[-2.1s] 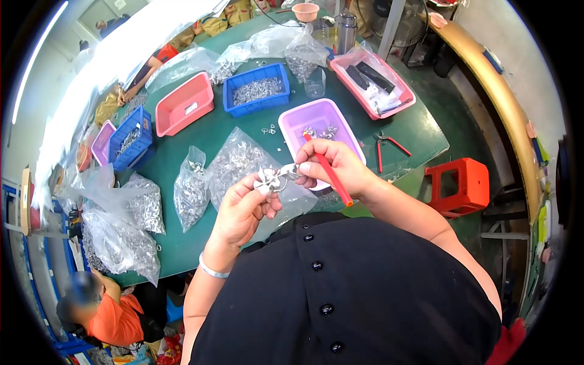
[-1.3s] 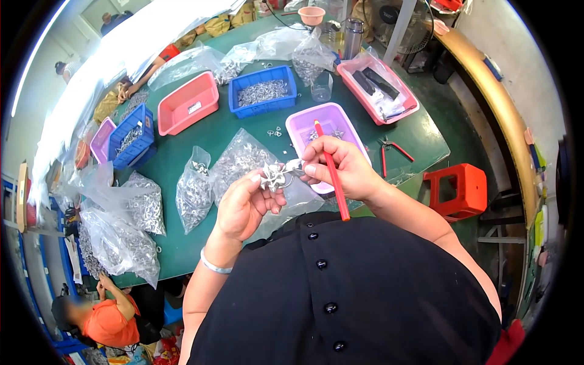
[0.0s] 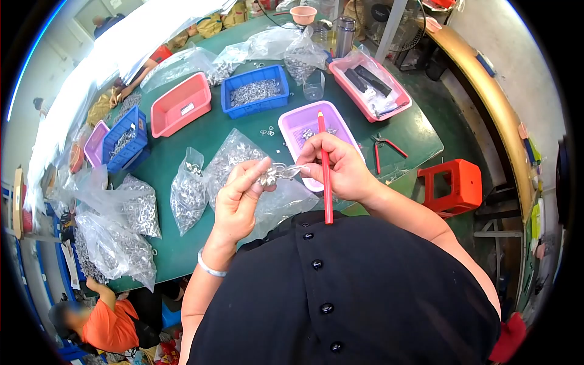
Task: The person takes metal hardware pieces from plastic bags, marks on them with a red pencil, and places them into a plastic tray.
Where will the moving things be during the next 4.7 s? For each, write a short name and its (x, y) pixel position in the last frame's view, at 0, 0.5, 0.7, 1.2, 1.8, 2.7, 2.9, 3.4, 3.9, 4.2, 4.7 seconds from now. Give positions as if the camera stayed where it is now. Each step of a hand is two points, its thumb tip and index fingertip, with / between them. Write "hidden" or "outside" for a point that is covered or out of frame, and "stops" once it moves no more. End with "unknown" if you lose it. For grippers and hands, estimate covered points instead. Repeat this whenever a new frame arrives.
left hand: (261, 185)/(268, 161) (263, 189)/(255, 151) (264, 189)/(253, 150) (263, 191)/(258, 154) (272, 197)/(263, 163) (265, 190)/(274, 183) (264, 188)/(275, 186) (260, 187)/(272, 189) (279, 197)/(278, 181) (281, 198)/(278, 179) (283, 199)/(279, 177)
right hand: (304, 169)/(305, 156) (306, 164)/(306, 152) (305, 164)/(306, 152) (307, 162)/(307, 151) (308, 159)/(307, 147) (305, 161)/(304, 152) (305, 162)/(304, 153) (303, 162)/(302, 154) (303, 156)/(301, 148) stops

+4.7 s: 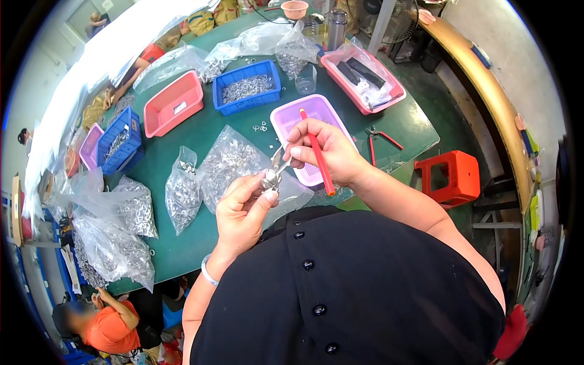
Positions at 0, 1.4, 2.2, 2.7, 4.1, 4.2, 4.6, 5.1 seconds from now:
red pencil: (318, 153) (308, 164) (326, 163) (309, 167) (282, 184) (283, 183) stops
silver flower-shaped metal piece: (273, 175) (304, 129) (304, 129) (304, 129) hidden hidden hidden hidden
silver flower-shaped metal piece: hidden hidden (281, 202) (282, 186) (269, 187) (269, 186) (268, 183) (272, 181)
large clear plastic bag of metal pieces: (235, 165) (235, 165) (235, 165) (235, 165) (237, 175) (235, 169) (210, 136) (206, 144)
left hand: (273, 196)/(268, 173) (264, 215)/(260, 200) (278, 208)/(273, 204) (281, 195)/(275, 191) (211, 140)/(207, 148) (207, 136)/(204, 145) (188, 125)/(182, 133) (168, 88)/(165, 89)
right hand: (294, 149)/(290, 140) (301, 169)/(305, 160) (316, 168)/(318, 162) (292, 176)/(284, 165) (277, 186)/(275, 180) (277, 185)/(276, 179) (276, 183)/(275, 176) (279, 180)/(280, 174)

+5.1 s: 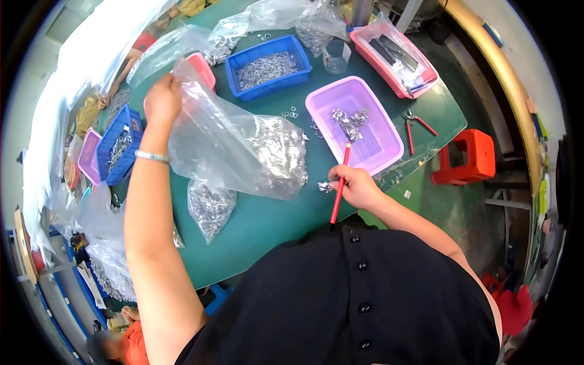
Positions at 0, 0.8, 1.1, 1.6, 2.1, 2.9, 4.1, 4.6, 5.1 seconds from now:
red pencil: (340, 183) (379, 173) (390, 183) (392, 189) (394, 182) (392, 195) (384, 193) stops
silver flower-shaped metal piece: (326, 186) (332, 181) (336, 191) (341, 199) (340, 202) (337, 213) stops
large clear plastic bag of metal pieces: (235, 144) (212, 149) stops
left hand: (177, 80)/(173, 81) (317, 191)/(318, 171) (316, 199)/(319, 181) (315, 211)/(318, 193) (307, 212)/(325, 197) (310, 224)/(323, 206) (304, 217)/(321, 219) (307, 221)/(318, 202) (310, 224)/(311, 197)
right hand: (334, 185)/(335, 178) (358, 168)/(352, 159) (368, 184)/(357, 165) (371, 194)/(359, 171) (372, 182)/(361, 166) (369, 197)/(359, 178) (360, 190)/(351, 178) (365, 199)/(353, 172) (366, 202)/(352, 174)

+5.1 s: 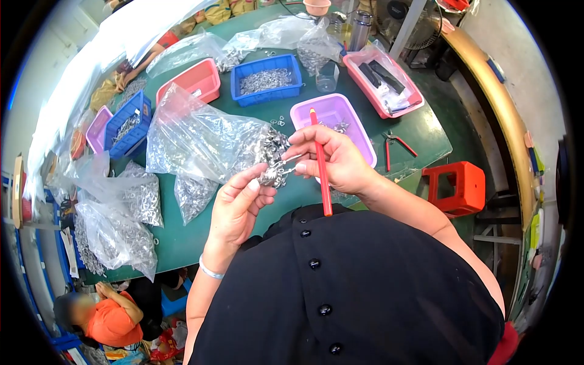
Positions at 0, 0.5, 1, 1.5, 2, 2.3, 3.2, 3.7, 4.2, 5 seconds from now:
red pencil: (321, 162) (323, 162) (322, 165) (324, 165) (322, 166) (321, 167) (304, 174) (277, 183) stops
silver flower-shaped metal piece: (277, 172) (275, 173) (272, 176) (273, 174) (277, 174) (275, 177) (262, 184) (242, 189) stops
left hand: (255, 183)/(262, 165) (260, 189)/(259, 163) (261, 192)/(254, 162) (255, 185)/(255, 163) (255, 179)/(266, 168) (255, 181)/(267, 173) (243, 189)/(256, 186) (220, 188)/(234, 181) (213, 190)/(227, 185) (217, 195)/(229, 190)
right hand: (301, 167)/(291, 143) (301, 169)/(291, 142) (299, 170)/(289, 144) (302, 164)/(291, 142) (299, 163)/(292, 145) (298, 162)/(291, 148) (283, 179)/(275, 159) (260, 196)/(248, 170) stops

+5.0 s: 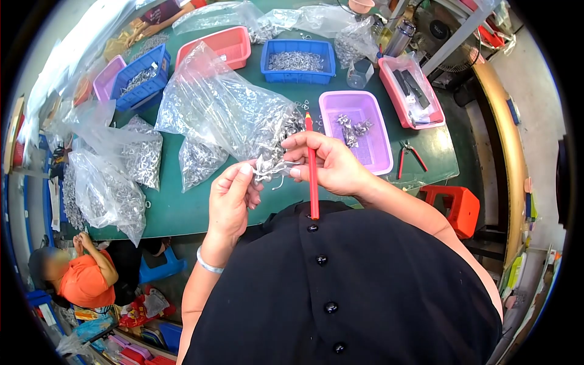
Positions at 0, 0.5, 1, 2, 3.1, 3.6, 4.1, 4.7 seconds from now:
red pencil: (312, 166) (316, 169) (324, 171) (217, 181) (300, 154) (309, 145) (347, 151) (366, 152)
silver flower-shaped metal piece: (272, 169) (285, 174) (295, 175) hidden hidden hidden hidden hidden
silver flower-shaped metal piece: hidden hidden hidden hidden hidden hidden (303, 158) (319, 153)
small clear plastic bag of metal pieces: (201, 159) (201, 159) (196, 154) (188, 175) (210, 178) stops
left hand: (245, 166)/(258, 163) (223, 170)/(207, 164) (203, 167)/(199, 168) (198, 185)/(198, 185) (206, 197)/(192, 183) (242, 195)/(237, 182) (281, 164)/(286, 154) (296, 161)/(302, 155)
right hand: (294, 174)/(284, 147) (302, 174)/(296, 154) (310, 175)/(306, 154) (219, 186)/(214, 173) (299, 159)/(300, 152) (308, 147)/(308, 141) (327, 153)/(334, 146) (348, 150)/(350, 143)

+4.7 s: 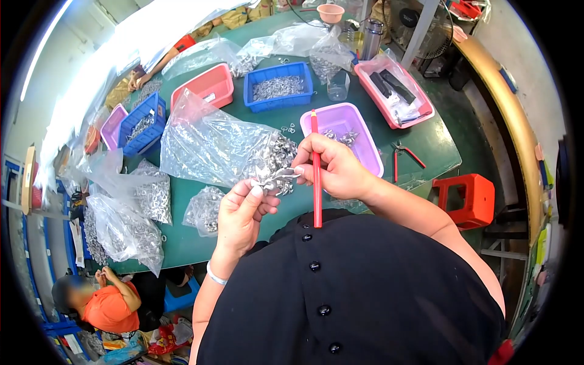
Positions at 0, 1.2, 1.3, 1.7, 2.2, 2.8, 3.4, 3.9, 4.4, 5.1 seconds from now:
red pencil: (317, 169) (324, 173) (324, 173) (324, 171) (321, 169) (320, 162) (321, 167) (324, 177) (326, 179) (318, 177)
silver flower-shaped metal piece: (274, 179) (279, 178) (279, 177) (278, 176) (278, 174) (285, 184) (286, 189) (288, 192) (291, 195) (286, 191)
left hand: (257, 189)/(262, 182) (264, 186)/(267, 181) (265, 186)/(268, 179) (266, 184)/(268, 177) (266, 186)/(267, 179) (283, 198)/(274, 201) (288, 205)/(274, 205) (289, 210)/(278, 206) (289, 212)/(281, 206) (286, 208)/(277, 203)
right hand: (298, 171)/(300, 164) (305, 177)/(308, 165) (306, 177)/(308, 164) (306, 175)/(308, 162) (304, 168)/(306, 159) (304, 154)/(300, 151) (305, 160)/(296, 153) (309, 168)/(296, 158) (310, 172)/(295, 161) (307, 171)/(288, 152)

